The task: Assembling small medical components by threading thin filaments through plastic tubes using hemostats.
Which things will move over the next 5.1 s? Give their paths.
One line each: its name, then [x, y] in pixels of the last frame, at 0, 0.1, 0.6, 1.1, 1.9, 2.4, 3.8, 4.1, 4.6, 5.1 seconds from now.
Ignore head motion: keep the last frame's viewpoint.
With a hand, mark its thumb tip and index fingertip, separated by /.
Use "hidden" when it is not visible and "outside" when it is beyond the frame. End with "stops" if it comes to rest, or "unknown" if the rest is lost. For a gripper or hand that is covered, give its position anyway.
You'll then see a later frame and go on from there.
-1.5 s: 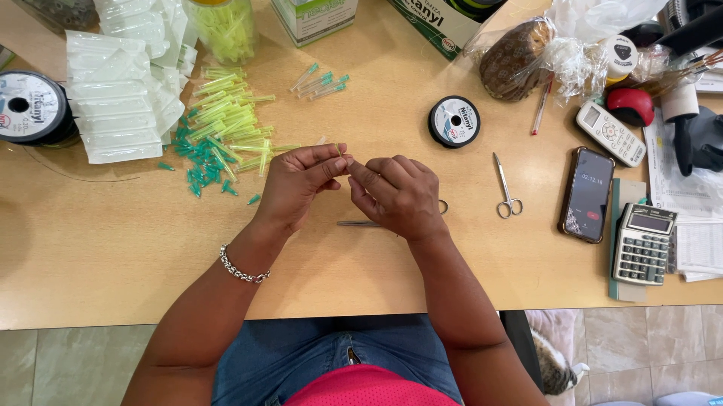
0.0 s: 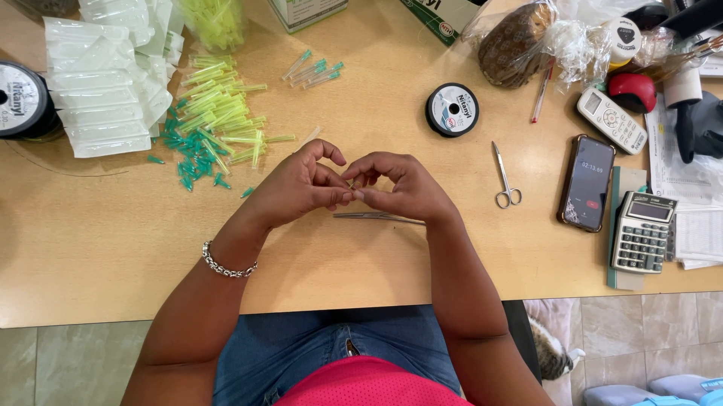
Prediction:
small needle with yellow-green hub and filament: [351, 185] [350, 187] [347, 183] [349, 169] [348, 170] [344, 166] [361, 149] [360, 151] [356, 153] [354, 159]
clear plastic tube: [312, 135] [312, 135] [312, 135] [312, 135] [312, 135] [312, 135] [341, 144] [346, 149] [348, 152] [348, 158]
left hand: [351, 202]/[344, 167] [350, 201]/[344, 166] [346, 195]/[344, 162] [347, 177]/[346, 164] [348, 173]/[343, 166] [340, 172]/[339, 160] [333, 142]/[330, 142] [341, 147]/[339, 148] [343, 147]/[341, 148] [346, 154]/[343, 153]
right hand: [356, 197]/[346, 177] [355, 192]/[348, 183] [351, 185]/[349, 181] [360, 167]/[359, 164] [343, 184]/[337, 143] [348, 173]/[342, 155] [368, 148]/[364, 150] [369, 148]/[366, 150] [363, 151]/[359, 150] [354, 161]/[354, 147]

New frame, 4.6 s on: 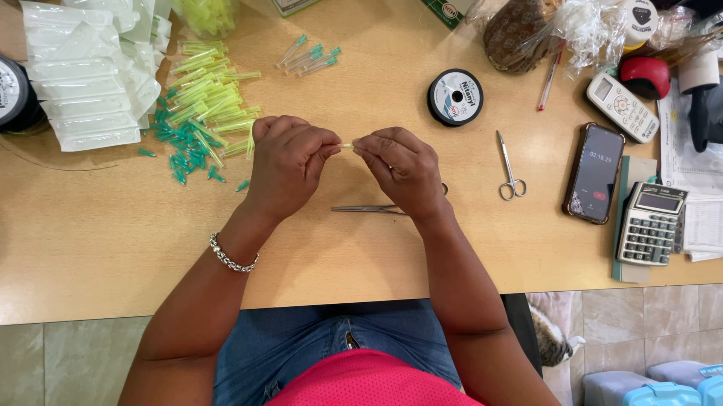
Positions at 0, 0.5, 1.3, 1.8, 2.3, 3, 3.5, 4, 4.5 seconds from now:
small needle with yellow-green hub and filament: [352, 147] [350, 152] [352, 152] [349, 160] [347, 164] [353, 154] [349, 148] hidden hidden
clear plastic tube: [343, 147] [343, 152] [326, 153] [330, 159] hidden hidden hidden hidden hidden
left hand: [339, 140]/[336, 141] [343, 147]/[339, 147] [346, 155]/[346, 153] [344, 168]/[341, 165] [349, 167]/[348, 164] [345, 162]/[350, 152] [345, 159]/[347, 146] [273, 105]/[275, 97] [245, 81]/[231, 71]
right hand: [360, 144]/[356, 143] [351, 155]/[350, 140] [356, 154]/[356, 139] [348, 166]/[350, 150] [346, 167]/[346, 161] [356, 152]/[360, 143] [352, 148]/[351, 143] [351, 150]/[342, 139] [355, 147]/[345, 141]

